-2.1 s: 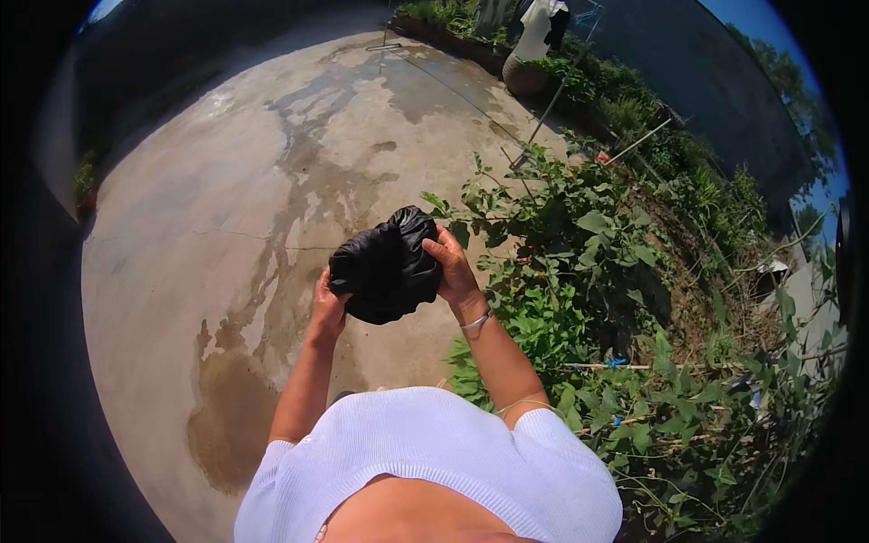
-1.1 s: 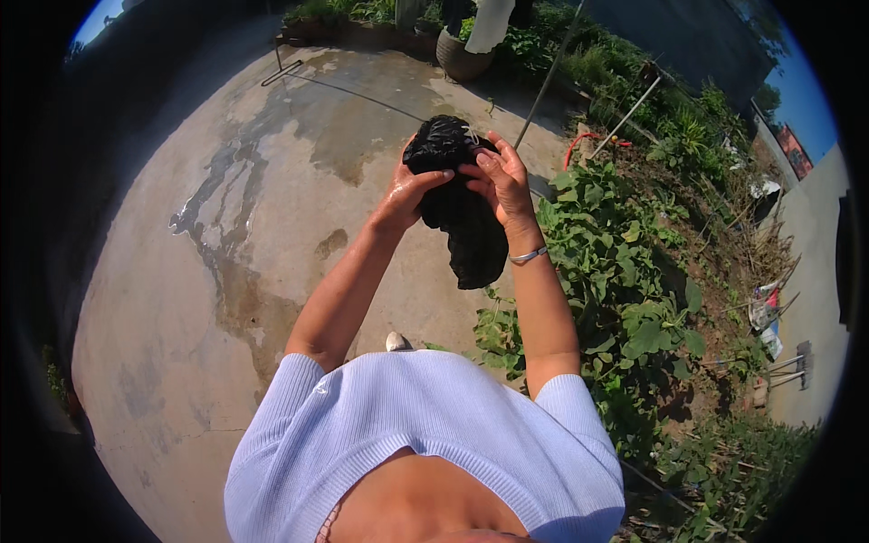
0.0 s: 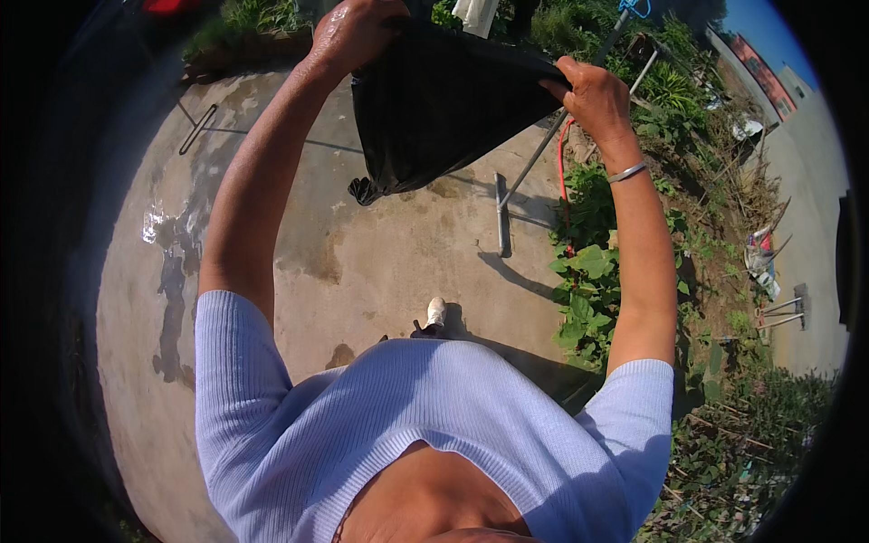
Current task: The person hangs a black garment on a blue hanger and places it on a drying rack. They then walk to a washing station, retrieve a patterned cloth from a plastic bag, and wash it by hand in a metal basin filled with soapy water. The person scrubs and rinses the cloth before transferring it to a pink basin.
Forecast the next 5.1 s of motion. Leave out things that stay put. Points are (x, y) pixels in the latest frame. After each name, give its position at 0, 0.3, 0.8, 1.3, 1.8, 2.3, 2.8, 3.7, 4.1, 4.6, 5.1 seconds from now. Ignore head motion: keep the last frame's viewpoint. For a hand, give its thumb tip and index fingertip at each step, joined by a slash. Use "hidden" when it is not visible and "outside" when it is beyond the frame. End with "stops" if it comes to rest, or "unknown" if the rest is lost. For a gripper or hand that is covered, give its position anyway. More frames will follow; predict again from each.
black trousers: (434, 102) (443, 68) (482, 59) (536, 63) (526, 71) (508, 28) (477, 37) (485, 48) (493, 51) (493, 50) (508, 56)
blue plastic hanger: hidden outside outside outside outside outside outside outside (629, 28) (629, 130) (604, 124)
left hand: (395, 29)/(403, 14) (401, 13)/outside (460, 40)/(465, 39) (489, 69)/(492, 71) (512, 60)/(517, 64) (528, 8)/(533, 6) (486, 4)/(496, 6) (493, 19)/(501, 22) (503, 25)/(508, 27) (507, 26)/(516, 26) (522, 22)/(524, 22)
right hand: (546, 82)/(566, 78) (538, 38)/(536, 37) (563, 22)/(555, 18) (603, 20)/(599, 16) (578, 50)/(570, 39) outside outside (665, 7)/(666, 17) (648, 50)/(647, 58) (604, 170)/(612, 167) (629, 147)/(628, 142)

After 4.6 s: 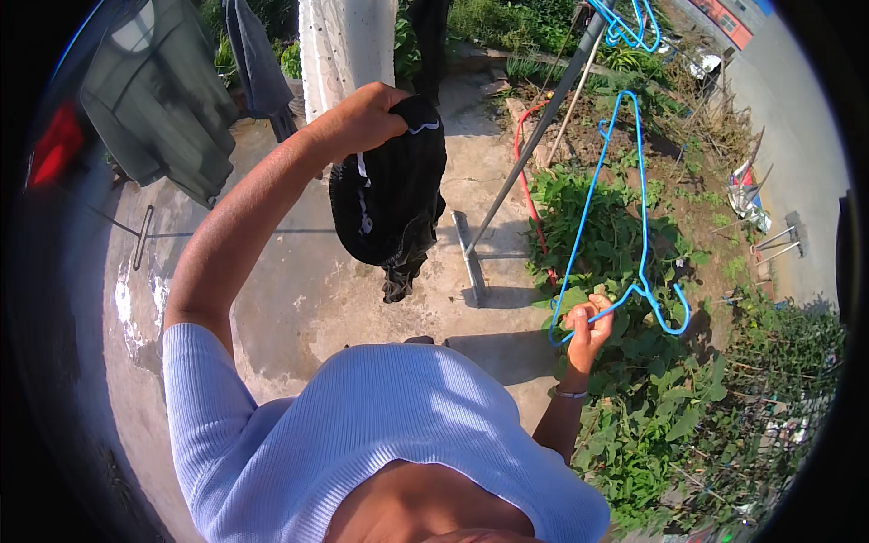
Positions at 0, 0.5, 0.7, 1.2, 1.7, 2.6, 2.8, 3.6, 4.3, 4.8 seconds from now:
black trousers: (390, 187) (417, 184) (418, 182) (460, 218) (463, 234) (508, 211) (520, 207) (491, 221) (445, 201) (430, 206)
blue plastic hanger: (614, 231) (581, 261) (545, 261) (541, 225) (545, 219) (603, 203) (597, 200) (593, 188) (557, 157) (444, 133)
left hand: (401, 131)/(417, 116) (424, 112)/(430, 103) (436, 104)/(436, 101) (528, 171)/(530, 156) (551, 204)/(540, 184) (447, 153)/(456, 148) (533, 140)/(523, 140) (552, 165)/(523, 147) (506, 117)/(469, 115) (381, 161)/(362, 136)
right hand: (581, 307)/(592, 296) (617, 300)/(615, 279) (597, 297)/(592, 279) (513, 208)/(535, 188) (529, 201)/(535, 183) (596, 173)/(611, 171) (611, 172)/(626, 172) (585, 153)/(596, 145) (478, 184)/(496, 174) (548, 169)/(544, 168)

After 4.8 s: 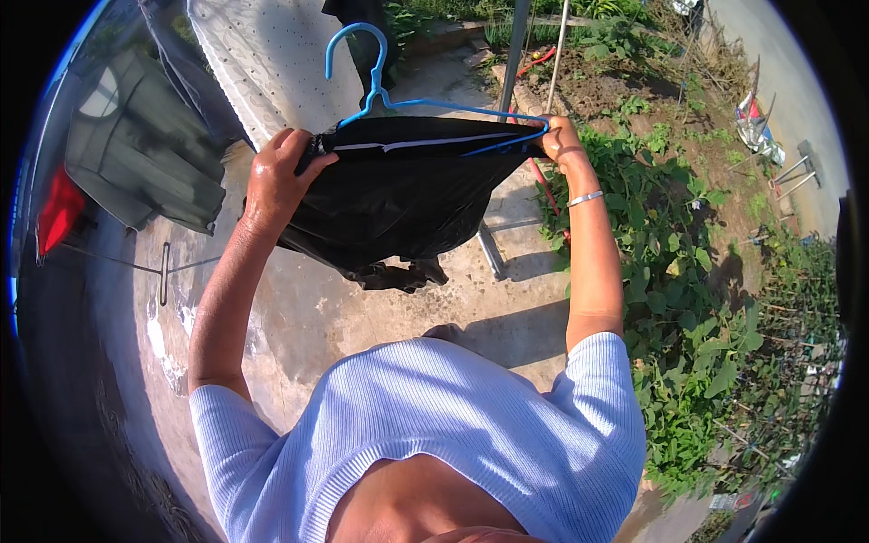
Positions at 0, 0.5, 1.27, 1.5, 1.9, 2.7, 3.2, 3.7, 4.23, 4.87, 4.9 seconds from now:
black trousers: (401, 190) (374, 219) (234, 285) (208, 291) (176, 288) (141, 268) (127, 189) (141, 149) (117, 197) stops
blue plastic hanger: (401, 115) (363, 142) (120, 282) (105, 274) (89, 279) (67, 252) (51, 165) hidden hidden hidden hidden
left hand: (332, 157)/(309, 139) (313, 187)/(295, 179) (129, 341)/(120, 333) (152, 374)/(135, 383) (120, 353)/(114, 346) (70, 314)/(77, 291) (142, 350)/(149, 348) (195, 424)/(198, 423) (186, 389)/(188, 390) (241, 407)/(237, 411) (244, 406)/(240, 409)
right hand: (528, 129)/(524, 128) (449, 220)/(441, 179) (165, 198)/(171, 187) (122, 238)/(130, 227) (111, 237)/(113, 229) (89, 246)/(93, 244) (60, 171)/(67, 158) (66, 131)/(81, 105) (74, 221)/(77, 205) (406, 517)/(404, 522) (408, 528)/(406, 532)

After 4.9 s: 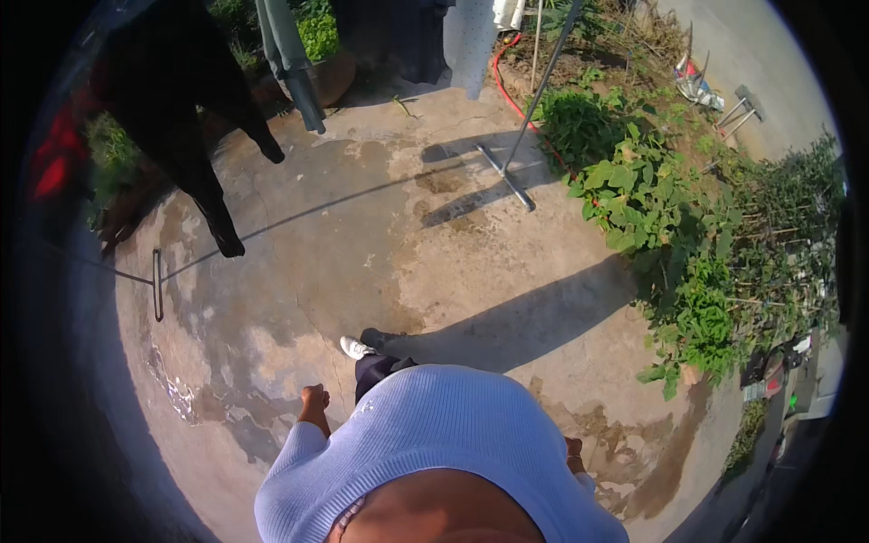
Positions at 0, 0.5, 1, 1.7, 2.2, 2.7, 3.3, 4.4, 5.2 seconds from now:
left hand: (323, 383)/(320, 389) (494, 280)/(490, 284) (679, 370)/(676, 370) (716, 347)/(717, 347) (741, 355)/(742, 355) (752, 348)/(753, 350) (773, 301)/(772, 301) (785, 254)/(784, 254) (784, 234)/(784, 234)
right hand: (561, 433)/(563, 437) (592, 467)/(589, 467) (593, 476)/(592, 475) (703, 457)/(702, 457) (708, 440)/(706, 442) (762, 396)/(762, 396) (770, 361)/(769, 361) (788, 306)/(787, 306) (786, 241)/(786, 241)

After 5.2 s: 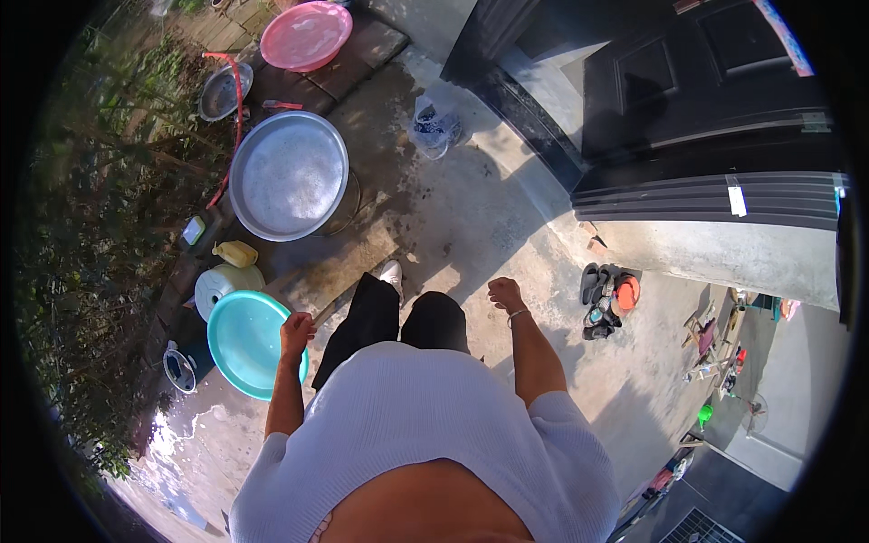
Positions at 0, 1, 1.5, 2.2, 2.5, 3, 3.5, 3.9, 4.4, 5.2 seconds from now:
translucent plastic bag: (434, 129) (444, 139) (491, 150) (579, 231) (590, 263) (597, 300) stops
navy and white floral cloth: (433, 133) (441, 140) (498, 139) (609, 254) (648, 327) (645, 372) (617, 327) (603, 304) (593, 319) (595, 323)
left hand: (308, 320)/(310, 319) (422, 340)/(425, 345) (369, 225)/(367, 230) (565, 204)/(564, 202) (586, 216)/(580, 221) (593, 277)/(589, 284) (599, 309)/(582, 318) (579, 309)/(573, 310) (580, 328)/(572, 322) (583, 331)/(572, 324)
right hand: (490, 284)/(489, 286) (446, 146)/(446, 140) (521, 158)/(518, 157) (597, 273)/(599, 266) (637, 352)/(636, 339) (630, 396)/(626, 385) (604, 342)/(602, 333) (599, 314)/(588, 311) (593, 301)/(599, 303) (561, 324)/(568, 321)

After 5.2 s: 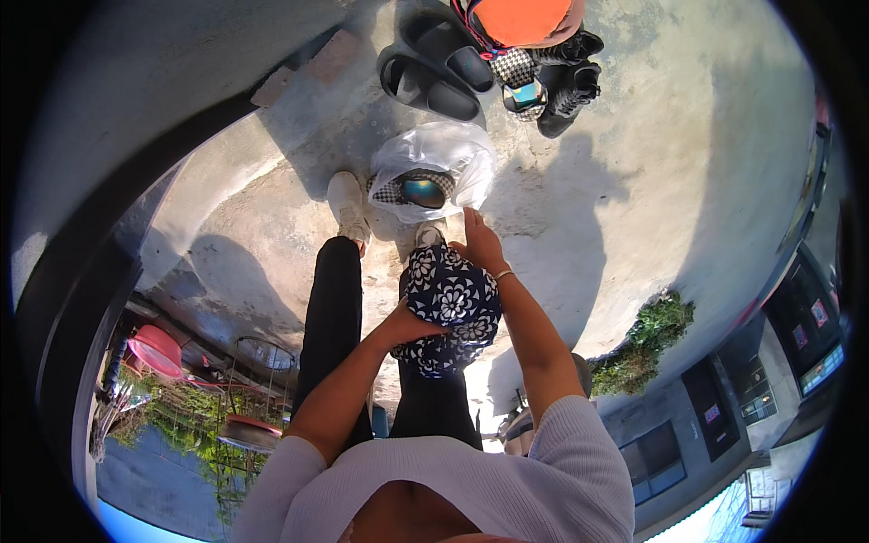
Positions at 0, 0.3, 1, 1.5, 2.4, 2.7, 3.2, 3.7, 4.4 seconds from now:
navy and white floral cloth: (448, 310) (405, 336) (294, 495) (261, 500) (254, 428) (266, 417) (257, 445) (242, 467) (254, 430)
left hand: (448, 334)/(441, 293) (403, 356)/(405, 330) (295, 500)/(293, 490) (268, 510)/(262, 495) (257, 426)/(254, 430) (262, 418)/(261, 414) (270, 441)/(272, 438) (259, 435)/(257, 427) (265, 438)/(274, 433)
right hand: (456, 244)/(468, 211) (506, 319)/(509, 308) (480, 296)/(487, 303) (245, 502)/(247, 489) (250, 426)/(247, 428) (248, 412)/(246, 409) (245, 453)/(243, 450) (235, 500)/(237, 492) (249, 428)/(237, 421)

